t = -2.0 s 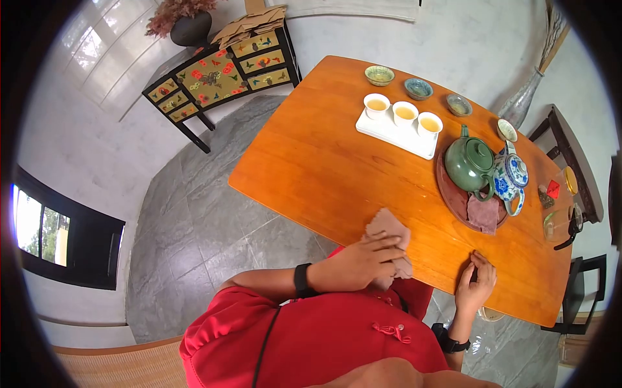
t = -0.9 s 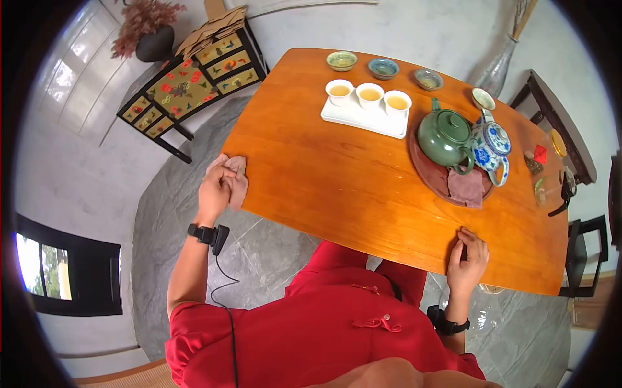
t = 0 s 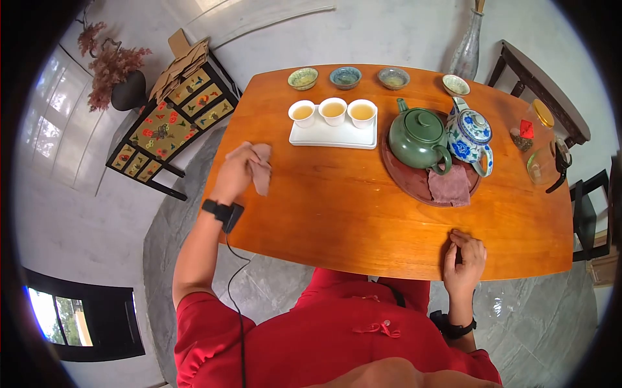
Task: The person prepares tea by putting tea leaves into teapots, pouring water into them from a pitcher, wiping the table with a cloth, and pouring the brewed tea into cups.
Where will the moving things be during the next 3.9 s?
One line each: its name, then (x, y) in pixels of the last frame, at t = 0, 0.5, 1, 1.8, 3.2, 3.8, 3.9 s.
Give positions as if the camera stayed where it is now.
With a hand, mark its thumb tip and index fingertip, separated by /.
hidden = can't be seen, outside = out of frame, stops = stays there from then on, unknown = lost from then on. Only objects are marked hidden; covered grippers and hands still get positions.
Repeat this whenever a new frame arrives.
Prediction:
pale pinkish-brown wiping cloth: (255, 164) (260, 101) (276, 77) (301, 191) (504, 169) (496, 140) (497, 139)
left hand: (252, 161)/(258, 161) (256, 101)/(257, 99) (278, 83)/(281, 78) (298, 198)/(314, 190) (414, 281)/(451, 270) stops
right hand: (455, 245)/(455, 238) (456, 243)/(455, 235) (455, 242)/(454, 233) (458, 248)/(459, 243) (506, 185)/(507, 178) (498, 154)/(501, 146) (499, 155)/(501, 147)

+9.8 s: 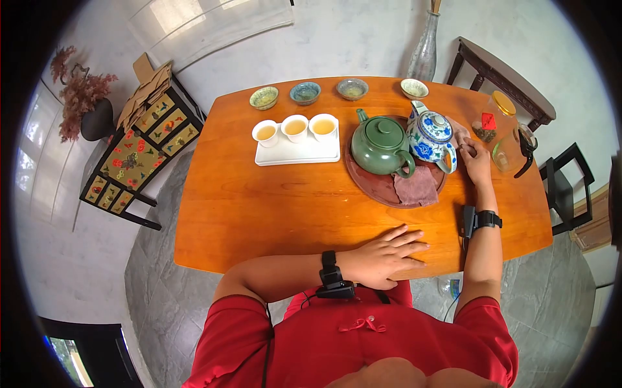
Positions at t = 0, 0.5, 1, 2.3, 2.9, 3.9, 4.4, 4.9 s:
pale pinkish-brown wiping cloth: (461, 134) (461, 134) (460, 136) (459, 140) (460, 141) (472, 148) (467, 140) (463, 142)
right hand: (462, 150)/(465, 141) (462, 150)/(465, 140) (462, 149)/(466, 146) (467, 143)/(467, 142) (468, 145)/(470, 141) (480, 140)/(479, 139) (468, 148)/(472, 142) (463, 149)/(466, 147)

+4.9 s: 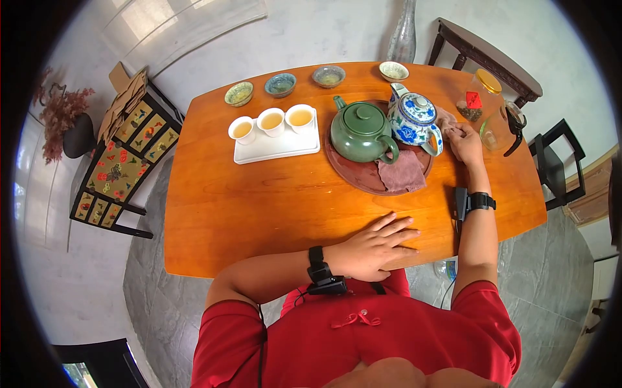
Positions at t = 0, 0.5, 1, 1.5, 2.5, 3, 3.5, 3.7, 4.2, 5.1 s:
pale pinkish-brown wiping cloth: (448, 122) (462, 130) (446, 126) (451, 124) (450, 145) (448, 137) stops
right hand: (448, 130)/(452, 128) (478, 118)/(476, 118) (442, 130)/(442, 124) (450, 131)/(458, 122) (449, 142)/(443, 142) (445, 136)/(440, 130) stops

